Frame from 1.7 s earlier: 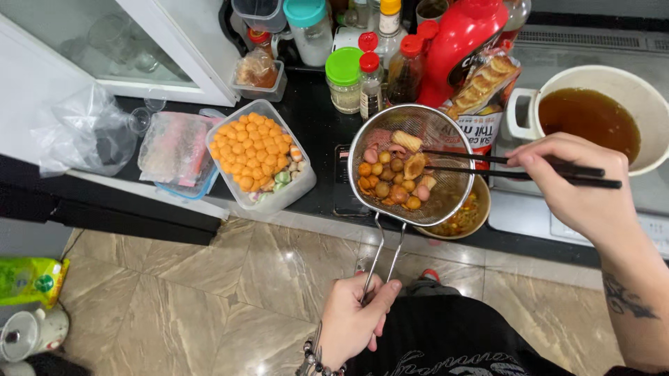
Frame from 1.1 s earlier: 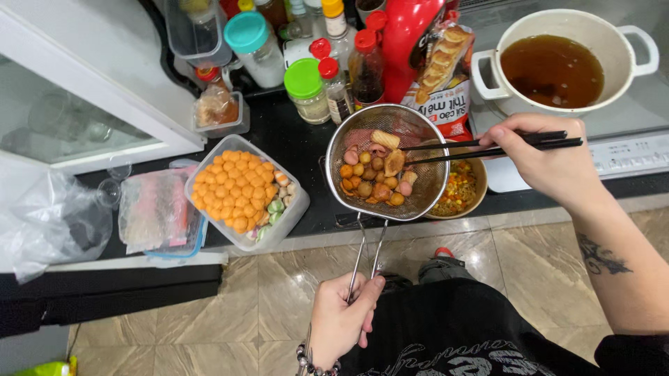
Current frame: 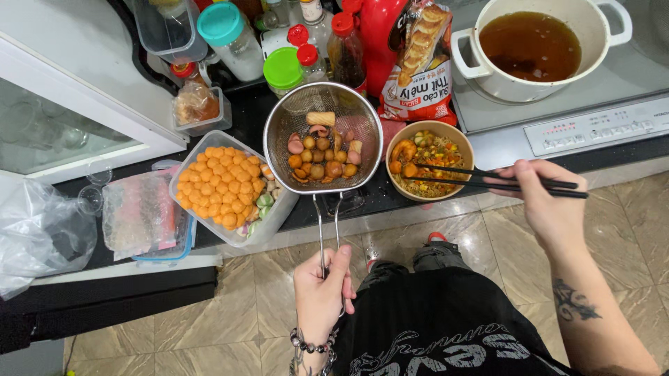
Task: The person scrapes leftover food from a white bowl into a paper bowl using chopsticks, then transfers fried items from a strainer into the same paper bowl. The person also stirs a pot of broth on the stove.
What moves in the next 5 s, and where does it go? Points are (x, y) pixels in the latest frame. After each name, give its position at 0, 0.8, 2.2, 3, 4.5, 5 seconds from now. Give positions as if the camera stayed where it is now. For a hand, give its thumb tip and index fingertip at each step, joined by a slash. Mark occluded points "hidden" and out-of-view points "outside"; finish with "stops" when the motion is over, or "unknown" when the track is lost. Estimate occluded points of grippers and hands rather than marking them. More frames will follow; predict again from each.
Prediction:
metal mesh strainer: (323, 142) (343, 139) (391, 136) (372, 131) (364, 136) (371, 133)
pair of black chopsticks: (498, 181) (482, 182) (495, 158) (520, 141) (444, 152) (450, 153)
left hand: (345, 250)/(345, 278) (358, 251)/(356, 281) (410, 252)/(405, 282) (398, 243)/(399, 272) stops
right hand: (521, 162)/(506, 172) (512, 161)/(494, 171) (491, 138)/(487, 145) (565, 111)/(550, 132) (452, 135)/(443, 147) (462, 137)/(456, 149)

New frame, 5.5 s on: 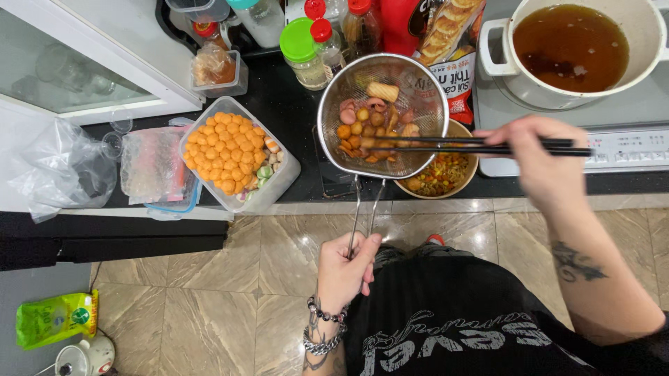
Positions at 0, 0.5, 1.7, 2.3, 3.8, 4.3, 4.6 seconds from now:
metal mesh strainer: (383, 119) (347, 71) (386, 55) (379, 67) (380, 71) (385, 72) (398, 77)
pair of black chopsticks: (476, 145) (557, 183) (483, 104) (462, 116) (537, 172) (593, 151) (531, 142)
large brown fried ball: hidden hidden (379, 85) (376, 99) (465, 136) (470, 140) (470, 140)
left hand: (375, 237)/(367, 264) (351, 202)/(345, 225) (364, 176)/(354, 197) (362, 190)/(353, 212) (366, 193)/(355, 216) (369, 194)/(359, 216) (376, 198)/(366, 219)
right hand: (516, 126)/(502, 144) (604, 164)/(582, 183) (501, 82)/(488, 90) (464, 114)/(464, 110) (552, 160)/(544, 167) (642, 147)/(609, 159) (554, 134)/(545, 138)

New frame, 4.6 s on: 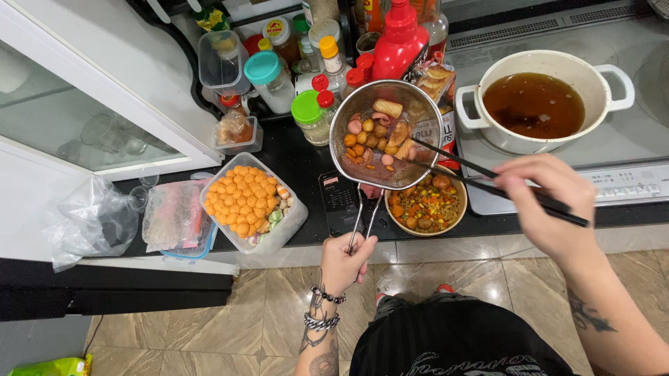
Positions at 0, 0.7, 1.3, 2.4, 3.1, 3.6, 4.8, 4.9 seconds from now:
metal mesh strainer: (386, 137) (399, 143) (399, 137) (398, 137) (389, 140) (395, 142) stops
pair of black chopsticks: (495, 184) (475, 185) (480, 177) (472, 180) (573, 189) (522, 193) (555, 154) (535, 164)
small fried roll piece: (405, 149) (405, 149) (405, 149) (404, 156) (481, 184) (457, 193) stops
left hand: (374, 239)/(366, 259) (383, 244)/(374, 264) stops
right hand: (511, 176)/(506, 180) (478, 180)/(477, 178) (489, 166)/(489, 172) (482, 168)/(480, 171) (639, 162)/(619, 182) (531, 168)/(525, 178) (624, 140)/(589, 157) (582, 147)/(560, 166)

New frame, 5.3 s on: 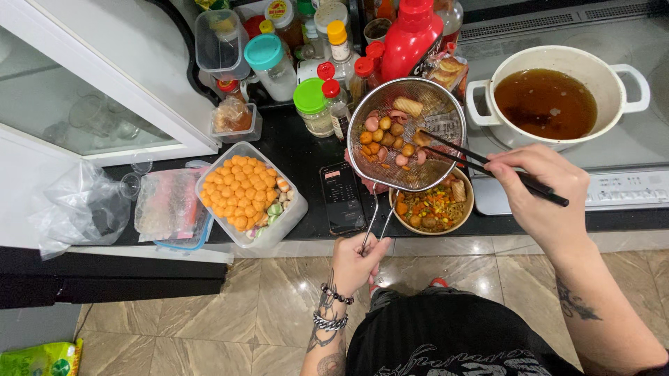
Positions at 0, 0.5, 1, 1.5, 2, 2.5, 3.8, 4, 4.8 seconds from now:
metal mesh strainer: (406, 137) (400, 133) (393, 129) (398, 130) (396, 129) (405, 139) (402, 130) (400, 130) (408, 132)
pair of black chopsticks: (492, 169) (557, 155) (530, 202) (527, 205) (529, 202) (514, 175) (490, 204) (501, 207) (473, 159)
flat golden fried slice: (421, 137) (441, 117) (441, 180) (436, 186) stops
right hand: (497, 163)/(496, 164) (629, 151)/(594, 169) (584, 189)/(564, 201) (568, 185)/(548, 199) (565, 182)/(542, 195) (544, 168)/(526, 179) (512, 189)/(500, 200) (527, 192)/(514, 202) (485, 149)/(482, 154)

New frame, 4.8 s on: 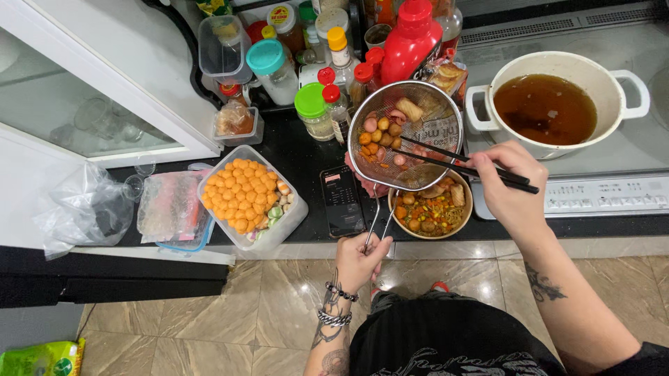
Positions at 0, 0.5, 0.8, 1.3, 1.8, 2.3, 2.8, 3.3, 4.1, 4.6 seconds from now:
metal mesh strainer: (405, 138) (405, 145) (406, 141) (392, 138) (402, 141) (406, 141) (400, 139) (391, 127) (402, 136) (409, 143)
pair of black chopsticks: (467, 165) (458, 170) (459, 174) (468, 176) (465, 171) (470, 177) (502, 173) (497, 213) (541, 176) (485, 173)
right hand: (479, 156)/(476, 161) (465, 168)/(467, 166) (464, 170)/(467, 169) (479, 168)/(477, 174) (473, 160)/(477, 162) (472, 165)/(475, 166) (533, 161)/(522, 169) (526, 198)/(514, 207) (584, 163)/(555, 179) (501, 160)/(490, 164)

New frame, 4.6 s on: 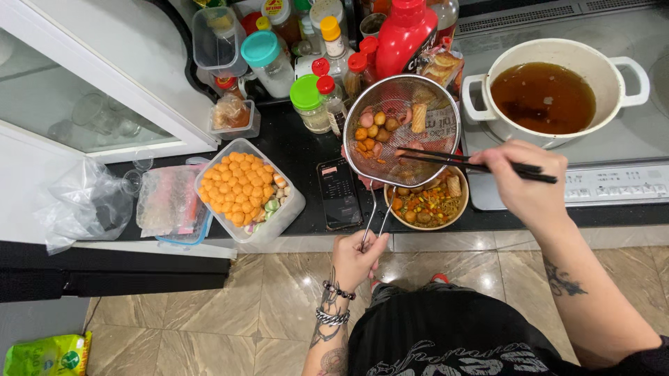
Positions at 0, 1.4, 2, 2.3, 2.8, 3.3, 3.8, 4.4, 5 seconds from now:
metal mesh strainer: (401, 134) (397, 132) (404, 134) (403, 131) (405, 131) (402, 128) (405, 130) (388, 126) (390, 126)
pair of black chopsticks: (476, 163) (565, 156) (492, 167) (489, 171) (483, 168) (493, 166) (483, 167) (558, 188) (541, 215)
right hand: (491, 150)/(481, 154) (634, 147)/(585, 165) (501, 155)/(495, 158) (501, 159)/(493, 161) (494, 157)/(488, 160) (510, 151)/(500, 160) (494, 155)/(490, 159) (655, 175)/(621, 190) (548, 197)/(542, 205)

